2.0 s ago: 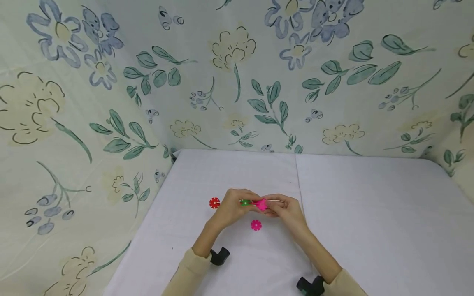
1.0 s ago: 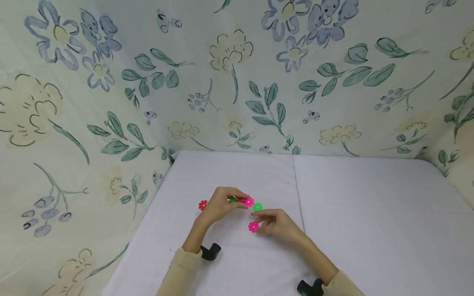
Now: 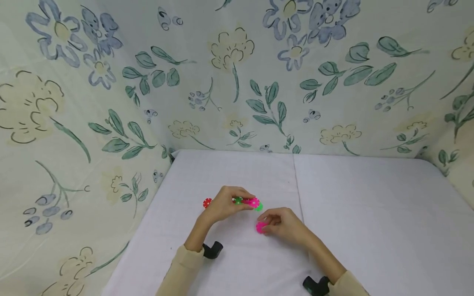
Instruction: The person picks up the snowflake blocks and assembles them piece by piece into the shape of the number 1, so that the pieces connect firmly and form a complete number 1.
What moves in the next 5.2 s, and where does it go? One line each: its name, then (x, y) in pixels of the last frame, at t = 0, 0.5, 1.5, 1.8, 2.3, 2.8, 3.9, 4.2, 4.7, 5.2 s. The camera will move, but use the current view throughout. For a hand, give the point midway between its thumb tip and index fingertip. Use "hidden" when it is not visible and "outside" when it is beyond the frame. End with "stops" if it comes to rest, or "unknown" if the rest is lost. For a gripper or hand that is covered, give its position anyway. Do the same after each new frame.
pink snowflake block: (261, 228) (267, 205) (265, 204) (264, 204) (264, 203) (264, 207) (250, 200) (248, 201) (251, 201) (252, 200)
right hand: (264, 227) (273, 205) (272, 205) (273, 205) (273, 205) (272, 207) (269, 199) (265, 205) (262, 212) (272, 210)

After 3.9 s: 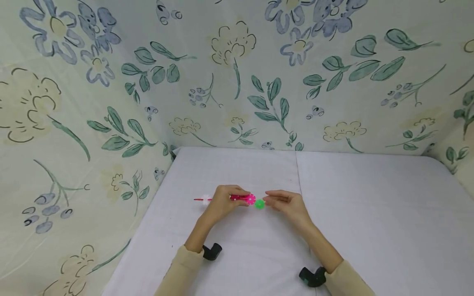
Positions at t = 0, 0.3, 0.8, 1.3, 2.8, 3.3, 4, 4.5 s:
multicolored snowflake block chain: (230, 197) (229, 197) (232, 197) (233, 196) (245, 200) (247, 199) (258, 208) (258, 207)
pink snowflake block: (251, 199) (249, 199) (252, 200) (254, 199) (265, 205) (270, 200) (274, 199) (271, 187)
green snowflake block: (260, 204) (260, 204) (261, 208) (270, 208) (273, 205) (277, 199) (282, 195) (276, 180)
left hand: (254, 200) (252, 200) (255, 201) (256, 200) (269, 205) (269, 202) (272, 203) (271, 191)
right hand: (271, 198) (267, 203) (264, 210) (274, 208) (276, 206) (281, 200) (286, 195) (276, 194)

